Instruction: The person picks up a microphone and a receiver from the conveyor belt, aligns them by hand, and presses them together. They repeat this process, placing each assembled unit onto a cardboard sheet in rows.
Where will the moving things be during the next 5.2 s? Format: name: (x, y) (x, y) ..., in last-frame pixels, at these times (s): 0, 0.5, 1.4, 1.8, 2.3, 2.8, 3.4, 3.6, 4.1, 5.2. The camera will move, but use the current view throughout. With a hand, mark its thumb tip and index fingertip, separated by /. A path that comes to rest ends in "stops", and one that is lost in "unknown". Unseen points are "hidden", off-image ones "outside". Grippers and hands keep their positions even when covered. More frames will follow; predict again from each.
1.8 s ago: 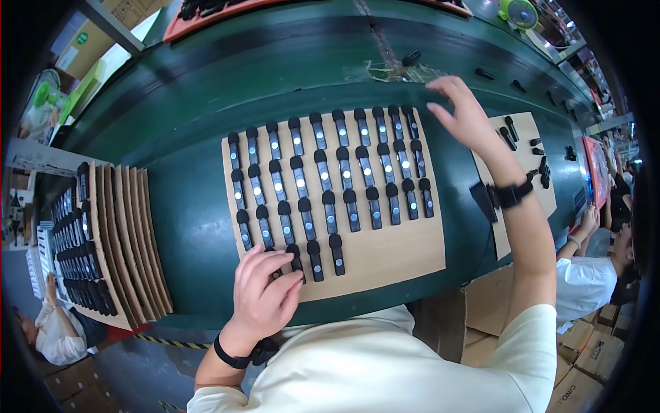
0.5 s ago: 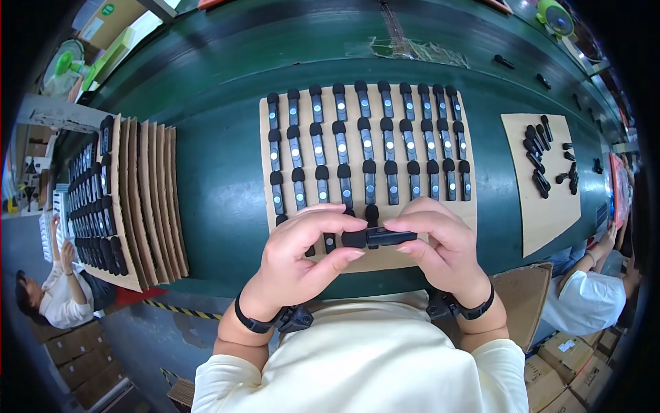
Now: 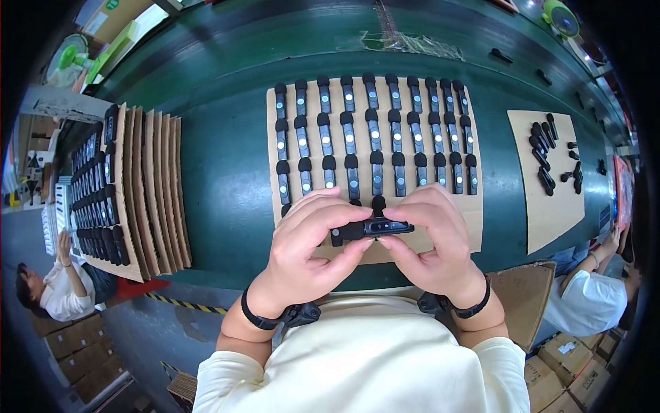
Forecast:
black clip-on microphone: (377, 228) (380, 229) (394, 234) (403, 227) (405, 215) stops
black clip-on microphone: (501, 56) (501, 56) (501, 56) (501, 56) (501, 56) (446, 37) (460, 157) (438, 194) (399, 214) (409, 226)
left hand: (364, 239)/(364, 212) (368, 241)/(371, 215) (359, 236)/(360, 222) (311, 221)/(306, 210) (313, 212)/(309, 202) unknown
right hand: (382, 237)/(390, 214) (383, 237)/(392, 216) (402, 245)/(405, 233) (412, 255)/(406, 247) (452, 211)/(451, 195) (456, 44)/(456, 33) (443, 190)/(439, 166) (415, 230)/(415, 207) (388, 236)/(392, 210) (398, 243)/(405, 228)

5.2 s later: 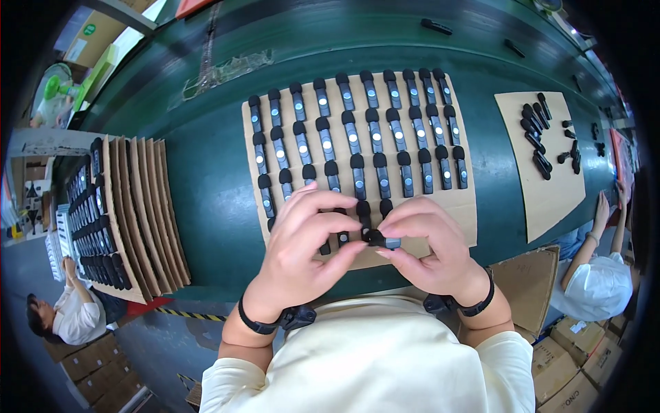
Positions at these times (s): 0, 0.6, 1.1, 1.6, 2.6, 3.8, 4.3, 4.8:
black clip-on microphone: (383, 240) (415, 233) (416, 218) stops
black clip-on microphone: (436, 26) (436, 26) (436, 26) (436, 26) (325, 184) (326, 225) (329, 236) (330, 236)
black clip-on microphone: (514, 47) (514, 47) (514, 47) (514, 47) hidden (406, 211) (398, 224) (399, 226)
left hand: (355, 244)/(356, 228) (298, 224)/(292, 215) (303, 216)/(297, 208) (312, 197)/(309, 191) (312, 203)/(307, 182) (325, 236)/(318, 213) (331, 245)/(324, 223) (330, 243)/(326, 225)
right hand: (384, 249)/(387, 235) (421, 259)/(418, 251) (444, 224)/(443, 210) (422, 39)/(421, 28) (442, 35)/(441, 23) (400, 233)/(399, 202) (395, 239)/(399, 215) (396, 238)/(400, 219)

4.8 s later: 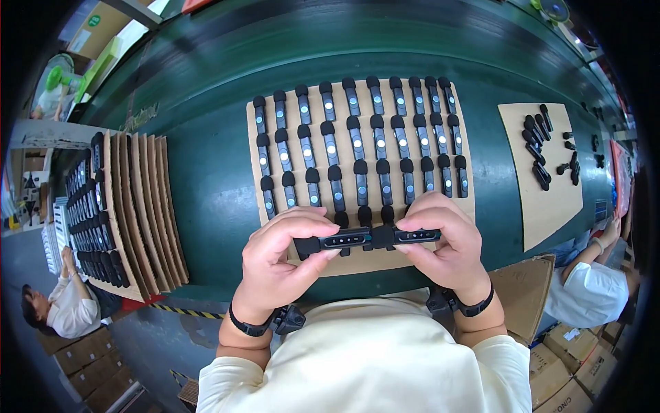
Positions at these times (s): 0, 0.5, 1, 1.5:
black clip-on microphone: (333, 242) (342, 235) (369, 234) (428, 246)
black clip-on microphone: (405, 236) (409, 231) (395, 236) (462, 241)
left hand: (333, 247)/(330, 230) (340, 240)/(344, 224) (366, 242)/(372, 224) (423, 255)/(437, 242)
right hand: (397, 245)/(402, 226) (407, 240)/(412, 224) (402, 237)/(392, 221) (461, 248)/(467, 236)

